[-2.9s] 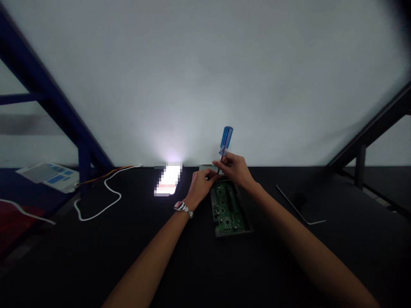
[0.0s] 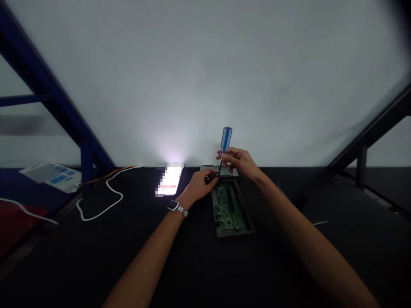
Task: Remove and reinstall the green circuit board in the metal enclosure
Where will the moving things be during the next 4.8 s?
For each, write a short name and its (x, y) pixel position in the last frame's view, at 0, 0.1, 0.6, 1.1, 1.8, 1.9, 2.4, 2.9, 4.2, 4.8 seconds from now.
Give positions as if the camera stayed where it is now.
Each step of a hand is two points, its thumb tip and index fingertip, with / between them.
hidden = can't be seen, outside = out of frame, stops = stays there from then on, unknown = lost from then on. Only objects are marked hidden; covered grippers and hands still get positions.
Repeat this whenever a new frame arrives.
blue-handled screwdriver: (223, 154) (223, 154) (224, 154) (225, 155) (227, 152) (228, 150) (223, 156) (233, 155) (250, 167) (251, 165)
green circuit board in metal enclosure: (232, 209) (232, 209) (230, 209) (224, 212) (223, 210) (220, 209) (225, 210) stops
left hand: (217, 178)/(220, 176) (215, 180)/(218, 178) (213, 181)/(217, 181) (213, 181)/(216, 179) (247, 220)/(244, 212) (246, 217)/(242, 210) (249, 215)/(246, 208) (245, 209)/(243, 204) (215, 192)/(217, 183) (218, 192)/(220, 185)
right hand: (222, 156)/(217, 154) (222, 155)/(218, 154) (220, 156)/(227, 155) (220, 155)/(229, 155) (220, 156)/(218, 168) (220, 154)/(217, 168) (216, 157)/(211, 169) (228, 154)/(219, 166) (243, 165)/(233, 177) (241, 164)/(232, 177)

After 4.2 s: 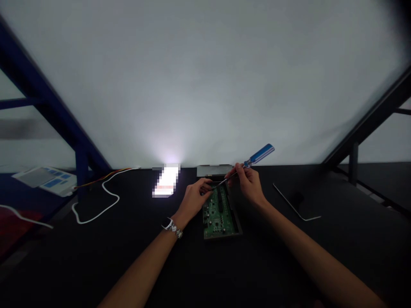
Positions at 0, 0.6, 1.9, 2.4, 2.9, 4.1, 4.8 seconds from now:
blue-handled screwdriver: (245, 166) (246, 164) (233, 151) (231, 153) (230, 154) (227, 154) (232, 155)
green circuit board in metal enclosure: (220, 210) (220, 210) (229, 211) stops
left hand: (212, 192)/(214, 182) (215, 191)/(217, 184) (224, 180)/(226, 177) (225, 179)/(227, 178) (225, 179)/(226, 179) (226, 175)/(226, 177) (229, 177)/(227, 176)
right hand: (238, 164)/(229, 176) (236, 163)/(228, 176) (225, 152)/(225, 168) (223, 155)/(224, 169) (224, 165)/(221, 166) (223, 164)/(223, 164) (222, 163)/(232, 167)

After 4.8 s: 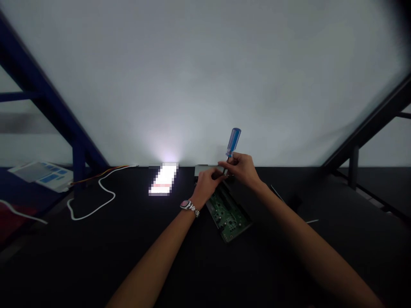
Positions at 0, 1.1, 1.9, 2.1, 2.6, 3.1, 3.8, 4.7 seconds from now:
blue-handled screwdriver: (230, 155) (228, 155) (229, 154) (228, 154) (228, 155) (243, 156) (256, 169) (245, 165)
left hand: (227, 177)/(225, 177) (226, 176)/(229, 176) (219, 179)/(220, 175) (213, 183)/(213, 186) (212, 184)/(212, 187) (208, 188)/(209, 189) (226, 199)/(220, 195) (220, 209)/(226, 210)
right hand: (220, 163)/(230, 167) (222, 168)/(221, 167) (226, 157)/(225, 155) (224, 158)/(226, 156) (222, 160)/(227, 159) (239, 155)/(236, 161) (255, 164)/(247, 171) (242, 160)/(236, 167)

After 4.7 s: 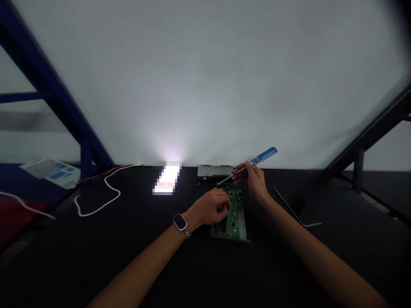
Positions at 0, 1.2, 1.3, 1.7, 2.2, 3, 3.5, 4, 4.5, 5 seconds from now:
blue-handled screwdriver: (249, 165) (227, 161) (229, 161) (246, 168) (250, 171) (250, 170) (250, 168) (243, 162) (224, 152) (222, 153)
green circuit board in metal enclosure: (230, 215) (226, 207) stops
left hand: (223, 208)/(229, 210) (225, 209)/(228, 212) (226, 209)/(229, 211) (213, 186)/(211, 183) (213, 187)/(212, 188) (213, 190)/(213, 189) (212, 190)/(213, 189) (212, 189)/(214, 187) (230, 210)/(220, 216) (230, 213)/(220, 221)
right hand: (246, 160)/(239, 168) (222, 159)/(217, 167) (225, 158)/(219, 167) (243, 164)/(236, 171) (248, 166)/(240, 173) (247, 167)/(237, 175) (244, 167)/(235, 174) (233, 162)/(228, 174) (216, 154)/(218, 167) (215, 156)/(216, 166)

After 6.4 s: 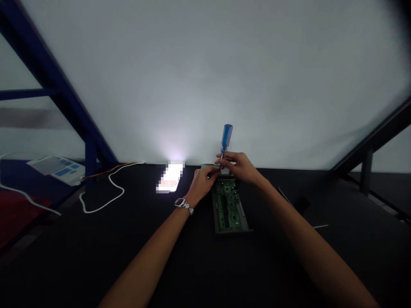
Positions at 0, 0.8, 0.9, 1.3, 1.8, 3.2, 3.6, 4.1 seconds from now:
left hand: (220, 172)/(223, 171) (221, 172)/(225, 171) (222, 173)/(225, 171) (224, 172)/(220, 173) (222, 173)/(225, 170) (222, 173)/(221, 174) (221, 174)/(224, 173) (237, 206)/(230, 212)
right hand: (220, 162)/(216, 160) (219, 161)/(216, 158) (220, 161)/(217, 159) (216, 160)/(225, 164) (219, 162)/(220, 162) (216, 160)/(224, 164) (218, 162)/(217, 161) (220, 160)/(222, 164)

